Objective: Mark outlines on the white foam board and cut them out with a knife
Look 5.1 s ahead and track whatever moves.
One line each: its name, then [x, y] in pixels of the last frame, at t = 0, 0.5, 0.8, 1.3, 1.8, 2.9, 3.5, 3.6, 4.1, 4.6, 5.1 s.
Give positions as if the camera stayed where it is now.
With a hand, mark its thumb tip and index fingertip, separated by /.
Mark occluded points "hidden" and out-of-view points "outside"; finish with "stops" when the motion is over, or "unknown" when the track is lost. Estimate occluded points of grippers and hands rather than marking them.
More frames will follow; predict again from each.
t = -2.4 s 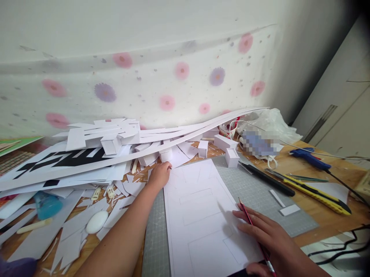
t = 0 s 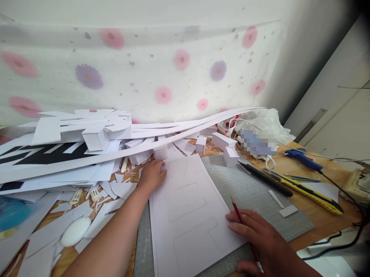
red pencil: [246, 232] [246, 227] [246, 227] [237, 189] [227, 187] stops
black utility knife: [267, 179] [267, 179] [267, 179] [267, 179] [259, 175] [279, 228] [262, 251] [259, 250] [256, 249] [255, 252] [257, 257]
left hand: [166, 168]/[164, 164] [167, 169]/[164, 165] [167, 169]/[165, 165] [167, 168]/[165, 165] [167, 168]/[166, 165] [221, 269]/[225, 263] outside/[226, 256] outside/[226, 255] outside/[228, 268] outside/[227, 270] outside/[225, 270]
right hand: [236, 264]/[228, 228] [235, 249]/[230, 222] [235, 251]/[230, 222] [240, 194]/[225, 181] [261, 181]/[258, 169] [266, 225]/[259, 210] [226, 235]/[225, 222] [223, 236]/[220, 220] [222, 234]/[215, 221] [220, 235]/[213, 224] [221, 238]/[214, 227]

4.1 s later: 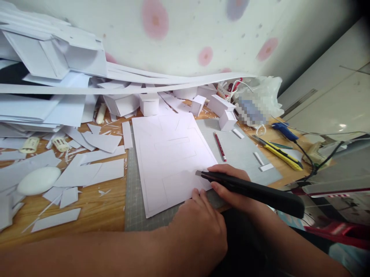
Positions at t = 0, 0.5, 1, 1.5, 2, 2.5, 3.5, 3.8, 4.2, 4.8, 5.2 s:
black utility knife: [249, 189] [249, 192] [250, 195] [253, 201] [258, 212] [269, 226] [249, 197] [248, 197] [254, 204] [275, 234] [289, 212]
left hand: [216, 227]/[214, 205] [213, 226]/[213, 207] [211, 225]/[212, 207] [212, 227]/[213, 208] [211, 223]/[214, 205] [209, 217]/[212, 204] [212, 223]/[213, 208] [213, 224]/[213, 207] [211, 220]/[213, 207] [209, 216]/[213, 207] [209, 217]/[211, 208]
right hand: [214, 182]/[209, 172] [213, 182]/[208, 174] [213, 185]/[208, 176] [215, 189]/[210, 179] [218, 196]/[214, 184] [223, 206]/[220, 192] [213, 184]/[208, 176] [213, 185]/[208, 177] [217, 191]/[211, 180] [228, 211]/[223, 198] [235, 193]/[234, 179]

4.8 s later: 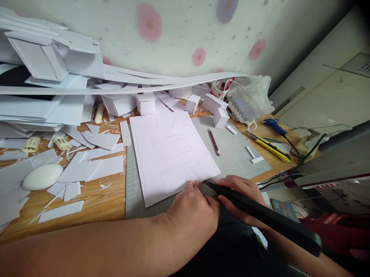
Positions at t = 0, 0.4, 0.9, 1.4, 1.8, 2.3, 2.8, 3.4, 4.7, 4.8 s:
black utility knife: [258, 211] [269, 192] [237, 180] [244, 188] [261, 208] [258, 176] [251, 157] [242, 157] stops
left hand: [204, 204]/[207, 196] [204, 206]/[205, 197] [206, 211]/[207, 198] [209, 208]/[210, 196] [205, 207]/[206, 195] [208, 211]/[208, 197] [210, 213]/[209, 200] [210, 213]/[211, 202] stops
right hand: [220, 198]/[216, 187] [226, 182]/[226, 170] [207, 174]/[203, 166] [208, 178]/[203, 170] [219, 193]/[214, 182] [234, 177]/[230, 163] [224, 162]/[222, 162] [217, 159]/[220, 166] stops

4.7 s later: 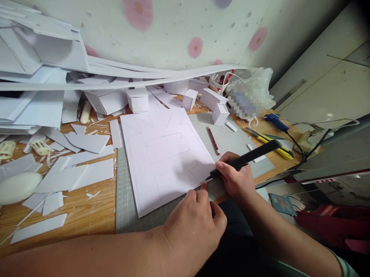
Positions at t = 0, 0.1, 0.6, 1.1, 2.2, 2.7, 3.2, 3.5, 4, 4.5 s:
black utility knife: [245, 158] [245, 159] [243, 156] [245, 155] [243, 148] [245, 148] [243, 142] [245, 141] [242, 140] [242, 142]
left hand: [210, 219]/[213, 207] [210, 219]/[213, 206] [210, 215]/[213, 205] [211, 214]/[213, 206] [207, 213]/[212, 203] [206, 212]/[211, 202] [207, 210]/[211, 202] [211, 210]/[213, 197] [207, 209]/[212, 197] [209, 213]/[213, 198]
right hand: [215, 162]/[219, 169] [214, 163]/[219, 170] [215, 161]/[220, 167] [219, 158]/[223, 164] [220, 156]/[223, 159] [219, 157]/[223, 158] [216, 156]/[223, 157] [217, 161]/[223, 158] [218, 159]/[222, 157] [216, 162]/[221, 160]

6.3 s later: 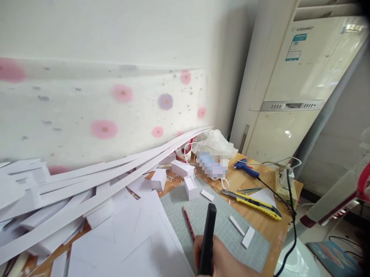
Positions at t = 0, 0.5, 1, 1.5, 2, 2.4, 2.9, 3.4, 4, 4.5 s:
black utility knife: [207, 248] [209, 243] [211, 237] [210, 236] [200, 235] [187, 235] [180, 233] [179, 232] [169, 226] [165, 219]

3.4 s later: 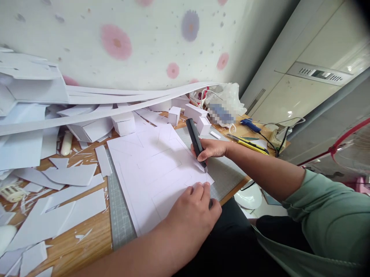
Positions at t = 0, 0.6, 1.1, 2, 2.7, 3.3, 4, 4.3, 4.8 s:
white foam board with pencil outlines: [157, 171] [157, 171] [157, 171] [157, 171] [157, 171] [157, 171] [157, 171] [162, 187] [165, 181]
black utility knife: [197, 142] [188, 139] [185, 135] [179, 128] [175, 124] [171, 120] [175, 120] [190, 130] [237, 152]
left hand: [210, 220]/[213, 203] [212, 215]/[213, 202] [215, 218]/[214, 203] [216, 214]/[214, 203] [214, 205]/[215, 203] [213, 203]/[213, 200] [215, 209]/[213, 205] [218, 228]/[216, 231] [162, 263]/[177, 221]
right hand: [199, 162]/[197, 157] [193, 159]/[192, 154] [189, 154]/[187, 149] [184, 147]/[182, 143] [180, 141]/[177, 138] [175, 137]/[173, 133] [174, 139]/[176, 134] [182, 150]/[186, 143] [214, 161]/[212, 155]

